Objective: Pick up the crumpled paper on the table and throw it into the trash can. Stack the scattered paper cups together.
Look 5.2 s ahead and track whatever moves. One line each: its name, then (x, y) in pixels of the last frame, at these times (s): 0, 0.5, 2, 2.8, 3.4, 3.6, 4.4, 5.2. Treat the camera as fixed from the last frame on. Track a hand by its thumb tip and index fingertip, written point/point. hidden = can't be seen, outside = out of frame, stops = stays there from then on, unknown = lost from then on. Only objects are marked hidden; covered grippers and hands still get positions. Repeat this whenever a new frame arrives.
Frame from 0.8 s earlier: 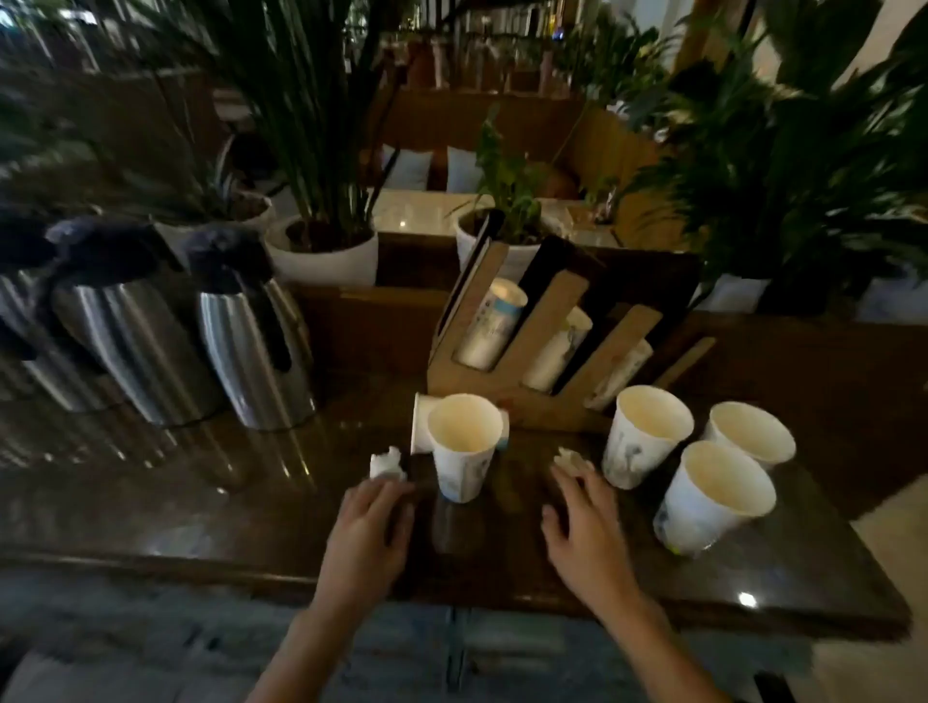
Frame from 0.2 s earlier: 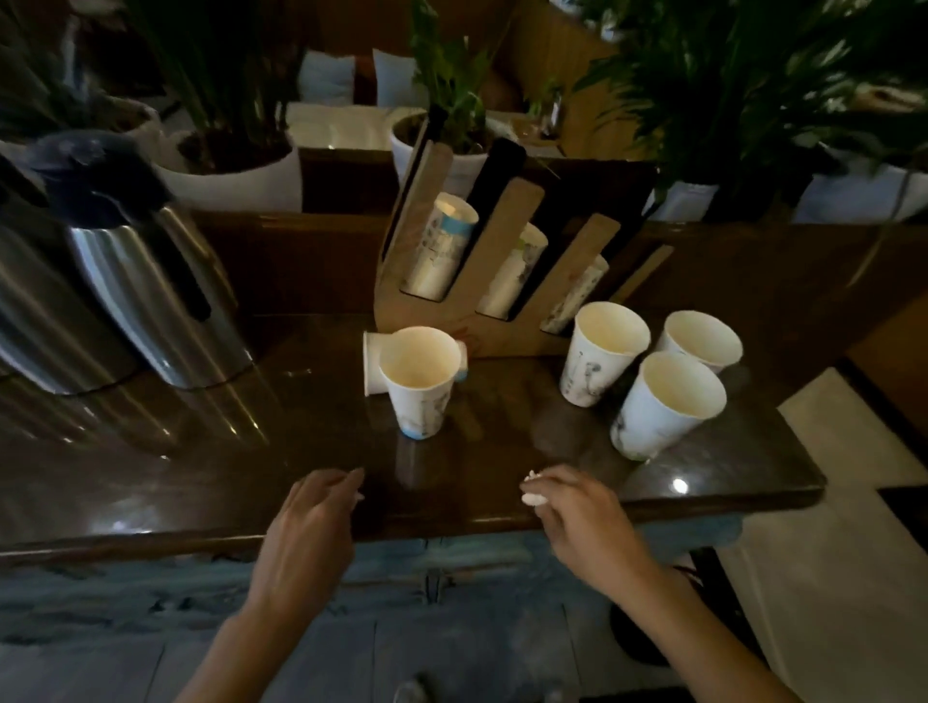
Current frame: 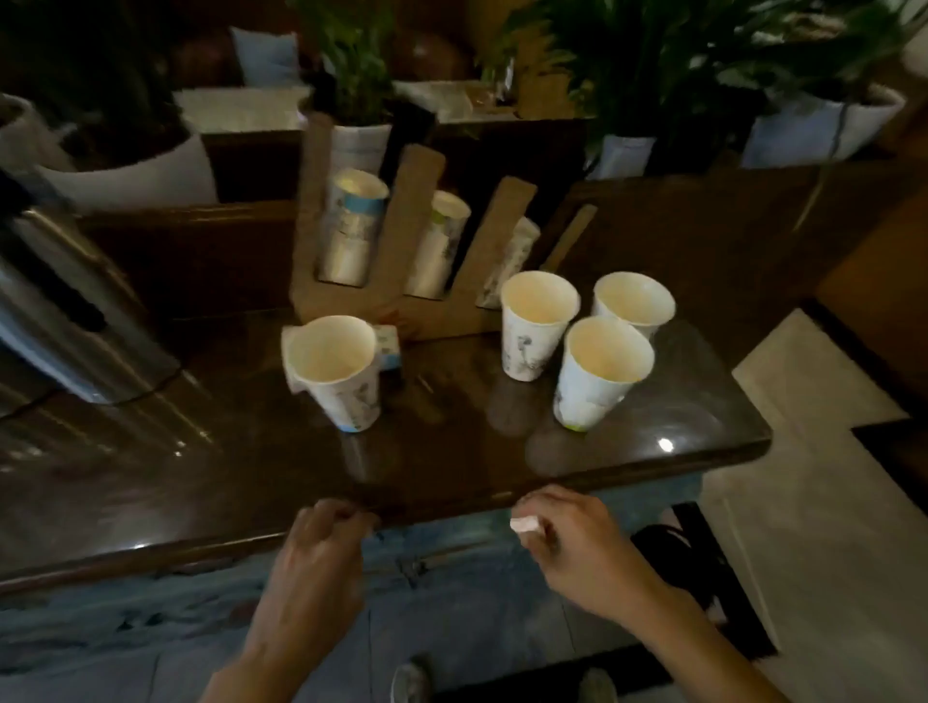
crumpled white paper: (430, 513) (717, 543) (668, 633) hidden hidden hidden hidden hidden
crumpled white paper: (526, 525) (783, 556) hidden hidden hidden hidden hidden hidden
white printed paper cup: (341, 371) (341, 371) (341, 371) (341, 371) (342, 372) (337, 362) (353, 379) (377, 392)
white paper cup with blue base: (383, 349) (383, 349) (383, 349) (383, 349) (383, 349) (383, 349) (401, 251) (387, 352)
left hand: (338, 562)/(369, 530) (708, 553)/(718, 554) (669, 635)/(653, 628) (536, 642)/(528, 634) (386, 412)/(296, 371) (368, 385)/(295, 349) (382, 405)/(324, 358) (403, 387)/(348, 336)
right hand: (523, 533)/(511, 522) (770, 572)/(760, 562) (706, 661)/(704, 669) (654, 660)/(648, 668) (415, 402)/(406, 373) (393, 347)/(377, 308) (362, 231)/(381, 133) (359, 355)/(390, 275)

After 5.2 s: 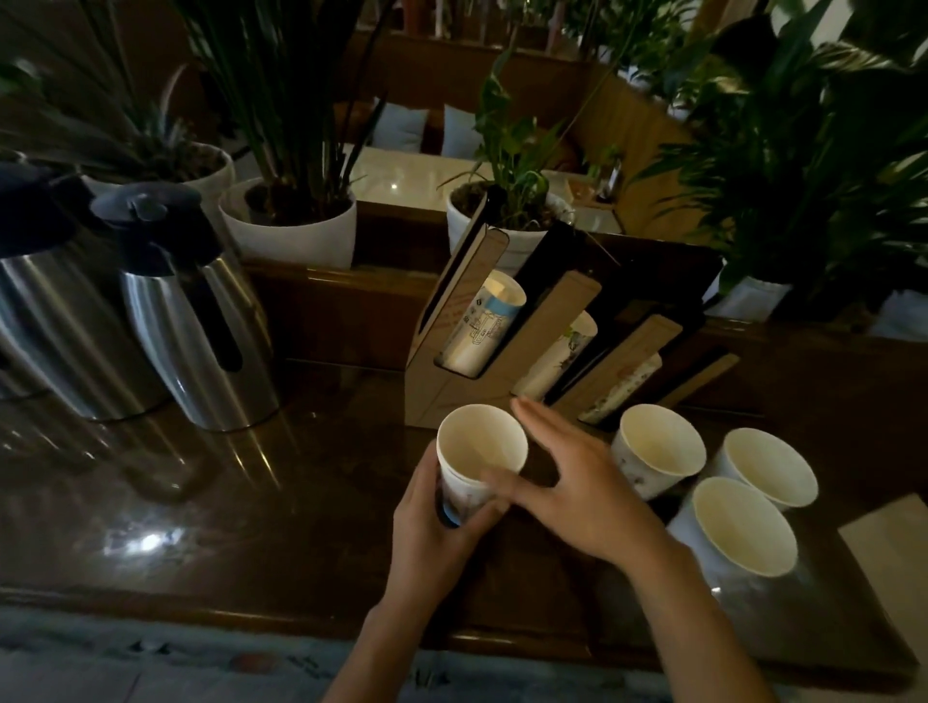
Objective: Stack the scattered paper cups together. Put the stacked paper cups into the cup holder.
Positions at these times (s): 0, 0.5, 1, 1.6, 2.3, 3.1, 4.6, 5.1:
white printed paper cup: (470, 496) (489, 496) (495, 506) (539, 510) (533, 511) (540, 515) (570, 367) (612, 252)
white printed paper cup: (654, 451) (638, 441) (513, 438) (567, 457) hidden hidden hidden hidden
white paper cup with green base: (732, 533) (732, 533) (732, 533) (710, 536) (564, 443) (562, 469) hidden hidden
white paper cup with blue-green base: (761, 471) (761, 471) (761, 471) (761, 471) (761, 471) (663, 390) hidden hidden
left hand: (504, 503)/(456, 431) (528, 505)/(479, 427) (549, 504)/(510, 438) (594, 521)/(541, 439) (597, 521)/(544, 443) (599, 519)/(541, 442) (575, 448)/(517, 342) (562, 328)/(494, 228)
right hand: (482, 472)/(517, 385) (626, 413)/(656, 350) (475, 458)/(498, 380) (683, 516)/(730, 446) (545, 425)/(553, 379) (673, 357)/(688, 298) (580, 356)/(637, 290) (637, 223)/(677, 187)

